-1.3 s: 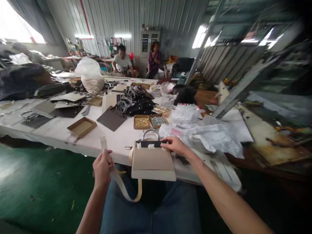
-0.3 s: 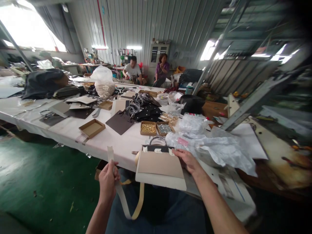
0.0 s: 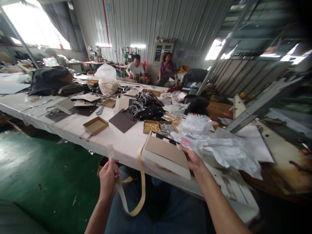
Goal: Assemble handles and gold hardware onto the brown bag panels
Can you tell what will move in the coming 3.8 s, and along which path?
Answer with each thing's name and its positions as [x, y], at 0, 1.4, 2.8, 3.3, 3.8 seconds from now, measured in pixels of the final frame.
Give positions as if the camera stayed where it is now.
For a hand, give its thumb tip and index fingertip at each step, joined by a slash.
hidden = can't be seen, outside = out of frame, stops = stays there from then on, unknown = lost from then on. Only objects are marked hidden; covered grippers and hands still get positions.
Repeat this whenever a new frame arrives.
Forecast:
brown bag panel with handle and gold clasp: [166, 154] [169, 166] hidden hidden [82, 96]
cream tape strip with roll: [124, 198] [139, 200] [114, 173] [111, 173] [108, 173]
left hand: [114, 158]/[118, 161] [143, 168]/[143, 175] [115, 169]/[118, 175] unknown
right hand: [178, 147]/[177, 149] [178, 157]/[179, 150] unknown

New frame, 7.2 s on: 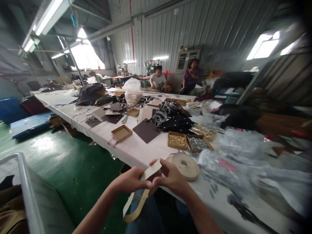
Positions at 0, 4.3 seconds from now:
plain brown bag panel with handle: [147, 131] [189, 190]
cream tape strip with roll: [134, 194] [150, 173]
right hand: [150, 182]/[150, 167] [210, 173]/[204, 180]

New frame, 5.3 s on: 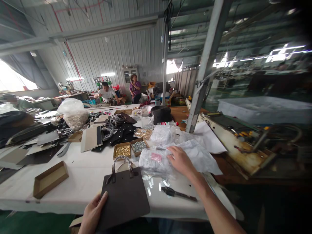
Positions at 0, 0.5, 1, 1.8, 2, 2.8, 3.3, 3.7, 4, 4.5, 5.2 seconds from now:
small gold clasp: hidden hidden hidden hidden hidden [153, 149] [155, 152] [129, 206] [115, 233] outside outside
left hand: [110, 192]/[110, 194] [105, 192]/[108, 195] [100, 200]/[103, 204] [92, 208]/[99, 210] [89, 210]/[96, 212] [84, 219]/[92, 220] [82, 220]/[83, 219] [109, 233]/[111, 212] outside/[114, 230] outside outside
right hand: [168, 156]/[166, 150] [163, 150]/[161, 153] [156, 150]/[157, 148] [157, 150]/[155, 149] [155, 150]/[154, 150] [154, 151]/[155, 152] [153, 154]/[155, 147] [128, 213]/[129, 199] outside/[119, 226] outside outside

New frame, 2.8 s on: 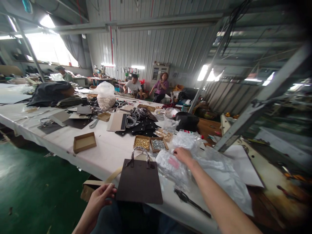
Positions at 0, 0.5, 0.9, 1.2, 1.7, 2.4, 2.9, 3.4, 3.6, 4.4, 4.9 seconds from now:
small gold clasp: [174, 152] [184, 155] [157, 190] [146, 204] [141, 220] [139, 223] [138, 222] [137, 223] [138, 227] [140, 215] [140, 222]
left hand: [114, 183]/[115, 186] [113, 183]/[110, 181] [143, 202]/[146, 187] [145, 211]/[148, 201] [142, 230]/[143, 215] [140, 229]/[141, 219] [141, 228]/[139, 219] [131, 220]/[140, 213] [130, 208]/[145, 222] [142, 219]/[143, 210] [144, 226]/[144, 218]
right hand: [175, 154]/[175, 155] [182, 157]/[184, 151] [156, 195]/[157, 185] [149, 207]/[148, 201] [143, 222]/[143, 215] [142, 225]/[141, 222] [143, 224]/[141, 220] [140, 225]/[140, 220] [141, 225]/[139, 221] [149, 219]/[142, 212] [150, 228]/[142, 220]

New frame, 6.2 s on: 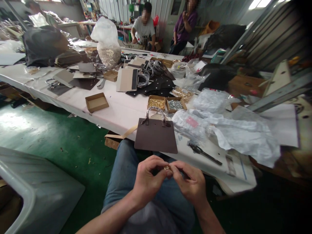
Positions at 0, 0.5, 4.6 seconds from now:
small gold clasp: [167, 168] [168, 167] [132, 147]
left hand: [172, 170]/[171, 169] [172, 170]/[171, 165] [133, 150]/[133, 145]

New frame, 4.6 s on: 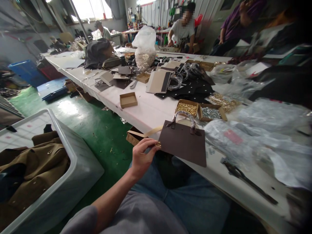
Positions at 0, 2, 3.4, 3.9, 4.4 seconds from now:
small gold clasp: [158, 144] [165, 151] [169, 156] [170, 156] [172, 161]
left hand: [160, 147]/[160, 143] [166, 155]/[167, 150] [171, 159]/[171, 155] [171, 160]/[171, 155] [174, 165]/[173, 160]

